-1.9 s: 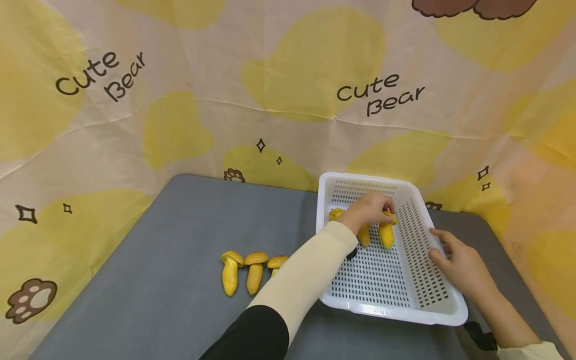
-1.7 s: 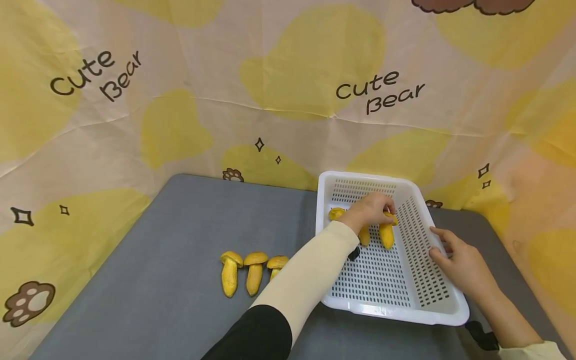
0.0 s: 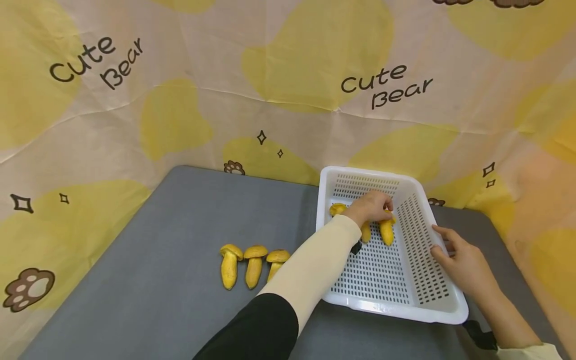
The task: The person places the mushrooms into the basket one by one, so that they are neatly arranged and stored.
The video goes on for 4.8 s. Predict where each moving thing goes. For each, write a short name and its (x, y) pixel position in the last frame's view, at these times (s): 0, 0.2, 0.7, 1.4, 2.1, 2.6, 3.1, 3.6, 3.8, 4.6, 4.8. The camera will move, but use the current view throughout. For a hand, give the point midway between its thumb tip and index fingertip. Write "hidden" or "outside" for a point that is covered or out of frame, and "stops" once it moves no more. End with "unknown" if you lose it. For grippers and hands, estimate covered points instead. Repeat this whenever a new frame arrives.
left hand: (391, 215) (395, 209) (404, 204) (403, 195) (343, 201) (318, 217) (302, 235) (291, 252) (288, 255) (282, 260) (283, 259)

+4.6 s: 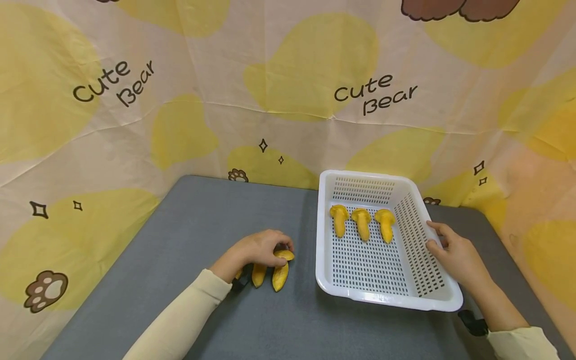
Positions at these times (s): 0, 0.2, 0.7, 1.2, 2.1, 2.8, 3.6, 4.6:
yellow mushroom: (282, 270) (281, 269) (286, 259) (288, 243) (310, 223) (342, 231) (350, 253) (342, 259)
left hand: (285, 258) (286, 257) (287, 245) (288, 230) (310, 209) (343, 218) (352, 242) (346, 250)

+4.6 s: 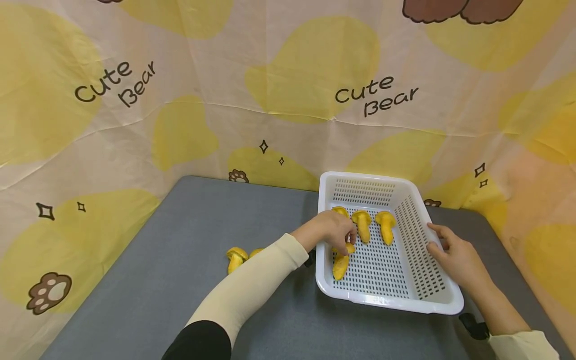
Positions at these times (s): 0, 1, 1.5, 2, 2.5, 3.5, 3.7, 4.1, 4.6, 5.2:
yellow mushroom: (256, 253) (256, 253) (256, 253) (256, 253) (256, 253) (256, 253) (256, 253) (256, 253) (256, 253) (259, 269)
left hand: (347, 251) (346, 251) (350, 249) (358, 243) (352, 244) (310, 234) (301, 235) (285, 241) (271, 249) (265, 255)

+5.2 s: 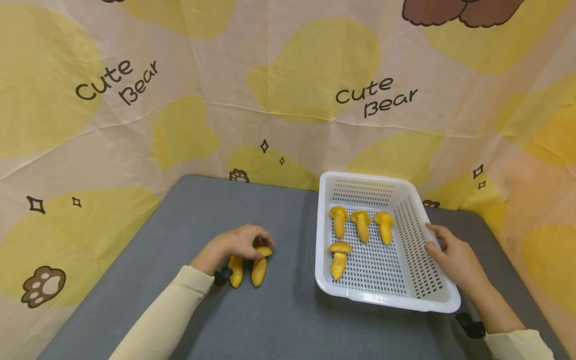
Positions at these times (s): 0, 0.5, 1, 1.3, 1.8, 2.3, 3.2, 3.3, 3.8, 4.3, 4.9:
yellow mushroom: (260, 266) (260, 267) (263, 264) (267, 259) (276, 251) (285, 242) (321, 232) (328, 230) (349, 227) (368, 230) (376, 244)
left hand: (264, 254) (263, 255) (267, 251) (269, 247) (275, 238) (285, 229) (321, 218) (326, 216) (350, 213) (373, 218) (381, 231)

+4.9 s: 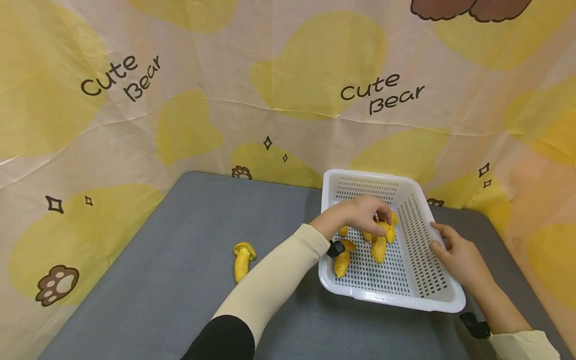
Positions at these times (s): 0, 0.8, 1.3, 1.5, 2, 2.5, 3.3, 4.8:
yellow mushroom: (380, 243) (376, 254) (368, 257) stops
left hand: (384, 230) (380, 244) (374, 247) (372, 248) (373, 250) (381, 239) (381, 221) (309, 216)

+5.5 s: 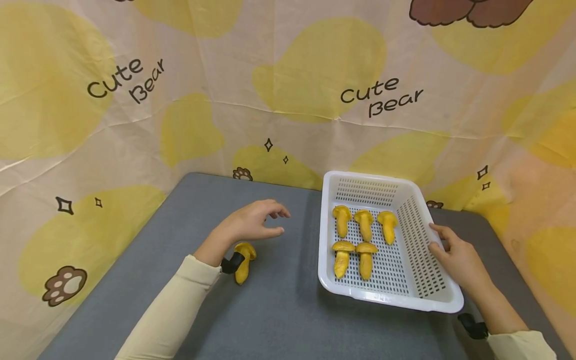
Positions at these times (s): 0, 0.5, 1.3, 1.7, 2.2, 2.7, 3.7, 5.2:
yellow mushroom: (243, 263) (243, 263) (243, 263) (243, 263) (243, 261) (248, 256) (276, 245) (332, 229)
left hand: (283, 225) (260, 238) (250, 250) (248, 250) (247, 249) (252, 244) (280, 233) (336, 215)

